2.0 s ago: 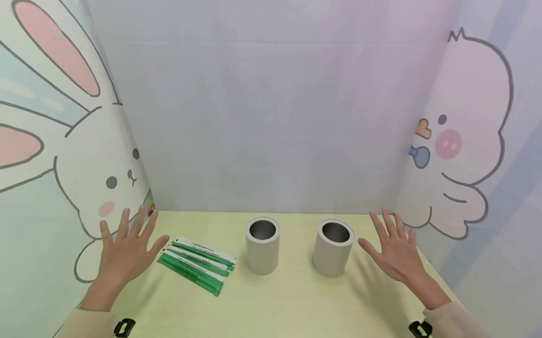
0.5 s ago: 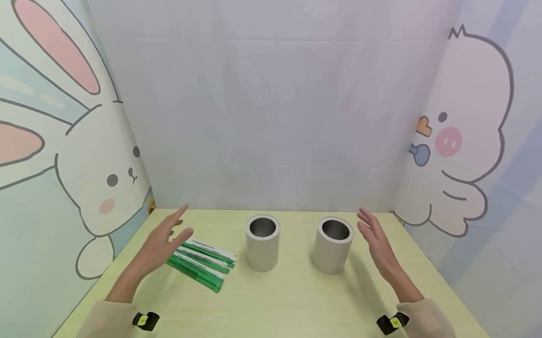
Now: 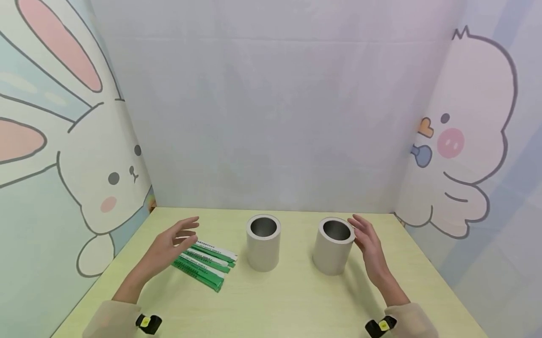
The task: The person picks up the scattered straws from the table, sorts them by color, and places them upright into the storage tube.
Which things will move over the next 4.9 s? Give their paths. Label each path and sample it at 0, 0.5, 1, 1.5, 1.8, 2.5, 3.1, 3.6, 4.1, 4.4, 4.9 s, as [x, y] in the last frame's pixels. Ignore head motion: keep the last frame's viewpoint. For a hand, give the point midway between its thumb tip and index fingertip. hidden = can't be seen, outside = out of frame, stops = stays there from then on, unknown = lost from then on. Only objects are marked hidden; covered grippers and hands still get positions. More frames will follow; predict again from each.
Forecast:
green wrapped straw: [191, 274] [191, 274] [191, 274] [191, 274] [191, 274] [191, 274] [191, 274] [191, 273] [195, 262] [200, 250] [214, 235]
left hand: [194, 231] [196, 242] [196, 251] [194, 259] [193, 266] [190, 279] [190, 280] [192, 278] [198, 264] [204, 248] [214, 227]

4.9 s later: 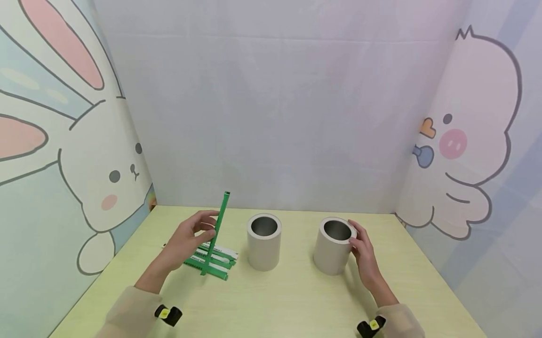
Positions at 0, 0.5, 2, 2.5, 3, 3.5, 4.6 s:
green wrapped straw: [215, 234] [238, 218] [299, 194] [311, 194] [322, 192] [327, 207] [345, 229]
left hand: [215, 226] [234, 209] [298, 185] [311, 185] [322, 183] [327, 197] [321, 201]

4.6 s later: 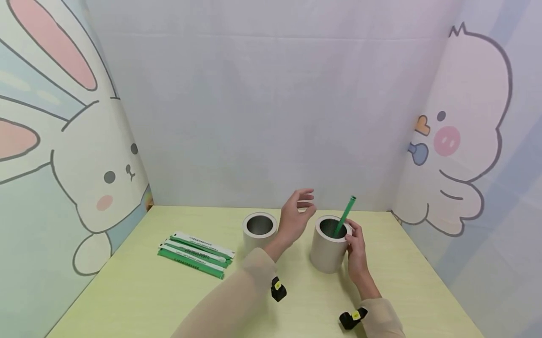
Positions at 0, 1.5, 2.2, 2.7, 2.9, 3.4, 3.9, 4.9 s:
green wrapped straw: [190, 266] [190, 266] [190, 266] [190, 265] [191, 265] [193, 263] [203, 253] [250, 224]
left hand: [315, 199] [214, 238] [193, 268] [192, 272] [191, 271] [193, 267] [205, 255] [252, 221]

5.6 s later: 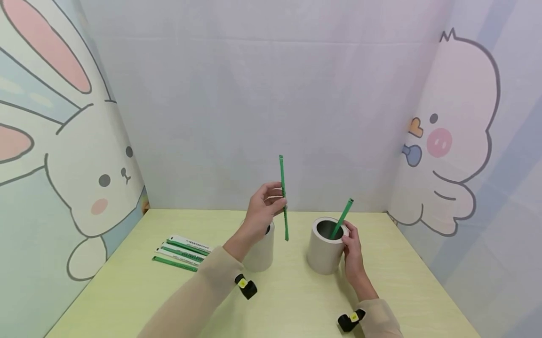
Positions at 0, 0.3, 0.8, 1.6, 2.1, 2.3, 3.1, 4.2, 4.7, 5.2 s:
green wrapped straw: [284, 198] [300, 191] [310, 193] [320, 208] [332, 226] stops
left hand: [285, 193] [301, 186] [312, 188] [322, 202] [314, 203] [304, 200] [231, 219] [188, 273] [188, 272] [195, 272]

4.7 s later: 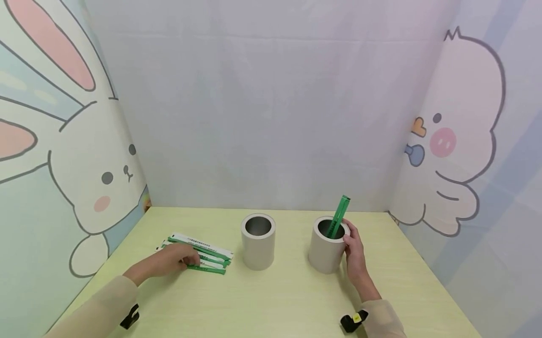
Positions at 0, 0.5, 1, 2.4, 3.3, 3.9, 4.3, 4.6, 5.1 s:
green wrapped straw: [191, 266] [196, 265] [218, 255] [278, 201] [310, 184] [318, 198] [320, 208] [320, 213] [328, 225]
left hand: [189, 269] [196, 269] [221, 255] [276, 197] [309, 177] [318, 191] [321, 202] [321, 206] [311, 201]

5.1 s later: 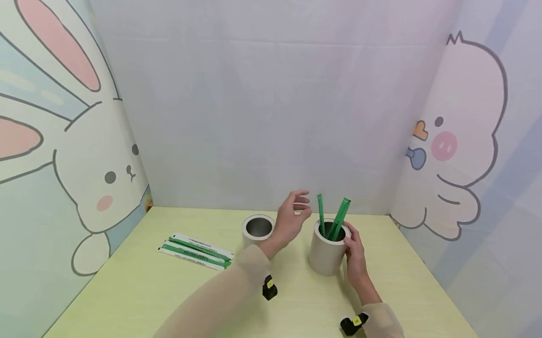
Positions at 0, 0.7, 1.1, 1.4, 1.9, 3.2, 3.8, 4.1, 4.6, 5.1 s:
green wrapped straw: [195, 256] [195, 256] [195, 256] [195, 256] [197, 255] [201, 252] [215, 240] [223, 234] [246, 219] [282, 195]
left hand: [312, 202] [260, 206] [221, 239] [208, 252] [197, 258] [199, 256] [214, 242] [223, 233] [245, 215] [281, 191]

